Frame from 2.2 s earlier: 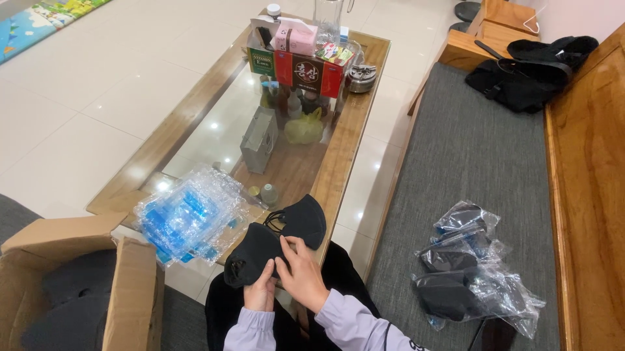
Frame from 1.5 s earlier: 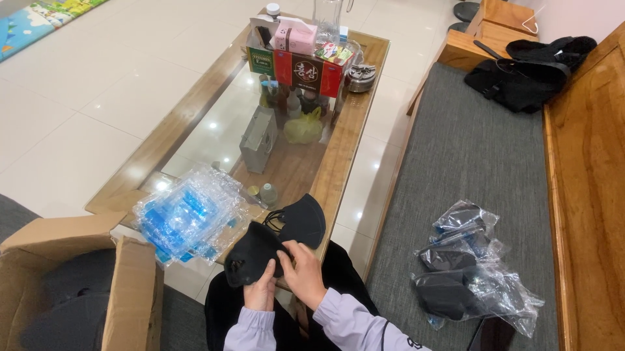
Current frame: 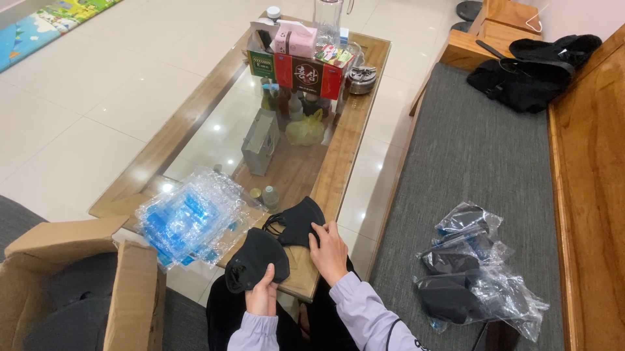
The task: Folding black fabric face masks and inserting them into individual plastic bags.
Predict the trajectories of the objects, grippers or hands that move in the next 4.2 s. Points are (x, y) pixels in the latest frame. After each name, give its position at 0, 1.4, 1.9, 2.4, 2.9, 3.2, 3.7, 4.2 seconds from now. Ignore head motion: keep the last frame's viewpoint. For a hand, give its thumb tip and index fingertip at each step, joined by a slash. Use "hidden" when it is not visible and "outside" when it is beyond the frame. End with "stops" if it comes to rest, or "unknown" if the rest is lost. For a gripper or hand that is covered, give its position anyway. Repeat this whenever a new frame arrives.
black fabric face mask: hidden (261, 252) (262, 252) (297, 223) stops
right hand: (312, 236)/(314, 227) (279, 266)/(281, 256) (292, 249)/(289, 244) (313, 232)/(320, 224) (313, 234)/(315, 224) (312, 234)/(314, 225) (313, 234)/(315, 226) (311, 238)/(308, 230)

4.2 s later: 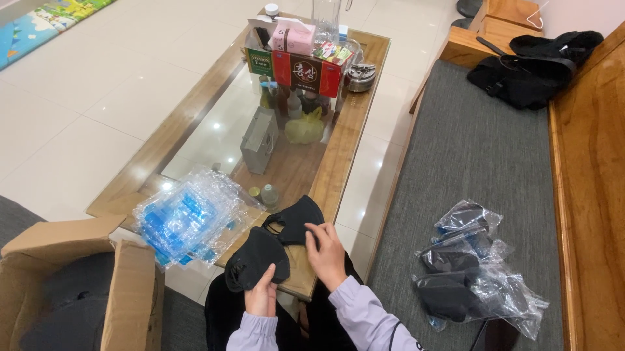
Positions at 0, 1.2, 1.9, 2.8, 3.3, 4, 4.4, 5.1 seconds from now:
black fabric face mask: hidden (257, 254) (296, 219) (298, 220) (299, 218) (299, 218) (299, 218) hidden
black fabric face mask: hidden hidden hidden hidden hidden (260, 252) (258, 253) (297, 220)
right hand: (309, 236)/(307, 228) (282, 261)/(283, 253) (316, 228)/(320, 225) (312, 231)/(315, 222) (308, 239)/(306, 231) (279, 267)/(277, 251) (282, 261)/(283, 254) (309, 234)/(314, 223)

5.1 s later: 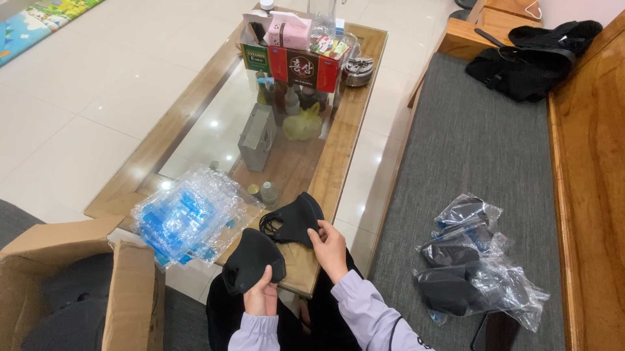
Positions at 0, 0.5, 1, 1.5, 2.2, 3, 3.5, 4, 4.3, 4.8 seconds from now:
black fabric face mask: hidden hidden hidden hidden (255, 255) (262, 248) (296, 218) stops
right hand: (307, 233)/(312, 222) (311, 233)/(318, 211) (310, 234)/(311, 220) (312, 233)/(312, 220) (278, 266)/(281, 242) (288, 250)/(289, 242) (314, 230)/(319, 221) (313, 233)/(315, 218) stops

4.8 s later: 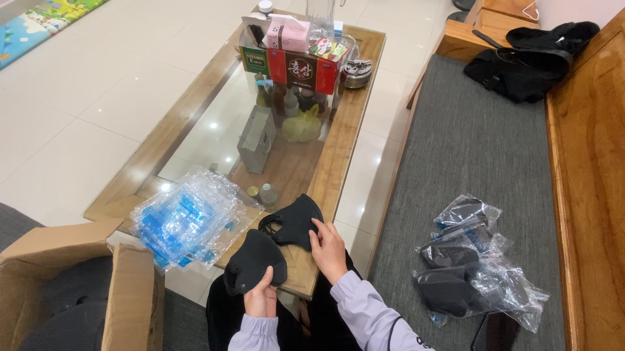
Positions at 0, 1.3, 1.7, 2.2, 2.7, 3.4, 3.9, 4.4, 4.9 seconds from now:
black fabric face mask: hidden (254, 258) (258, 254) (257, 255) (292, 221) (290, 222) (291, 220) (294, 220) (298, 216)
right hand: (313, 233)/(312, 221) (277, 268)/(276, 247) (276, 267)/(277, 256) (282, 257)/(280, 250) (308, 233)/(314, 228) (309, 232)/(314, 215) (310, 231)/(311, 217) (310, 233)/(312, 218) (294, 239)/(290, 232)

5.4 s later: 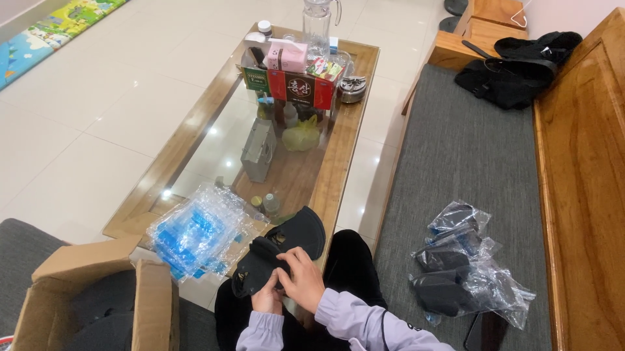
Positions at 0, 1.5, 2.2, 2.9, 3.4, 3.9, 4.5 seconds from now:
black fabric face mask: (261, 261) (263, 262) (264, 264) (265, 264) (267, 260) (257, 262) (297, 233)
right hand: (281, 272)/(279, 258) (285, 267)/(282, 248) (286, 269)/(283, 248) (287, 270)/(285, 259) (284, 271)/(288, 267) (297, 261)/(288, 254) (314, 240)/(320, 224)

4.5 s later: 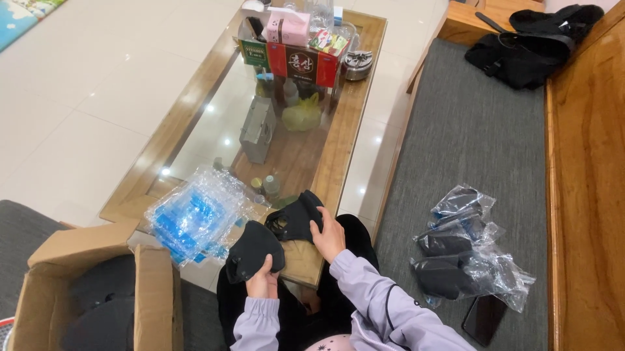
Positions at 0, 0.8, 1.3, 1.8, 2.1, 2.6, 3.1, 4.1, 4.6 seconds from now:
black fabric face mask: hidden hidden hidden (262, 246) (259, 247) (266, 242) (290, 217) (294, 217) (295, 216)
left hand: (268, 258)/(263, 248) (274, 258)/(273, 249) (275, 258)/(270, 249) (277, 258)/(271, 248) (276, 258)/(268, 248) (282, 261)/(275, 250) (262, 260)/(257, 250) (270, 260)/(266, 252) (272, 260)/(268, 252)
right hand: (313, 224)/(319, 208) (312, 223)/(313, 210) (313, 224)/(314, 210) (290, 244)/(287, 233) (284, 254)/(281, 241) (288, 247)/(289, 238) (307, 223)/(311, 217) (313, 225)/(316, 203) (312, 224)/(313, 208)

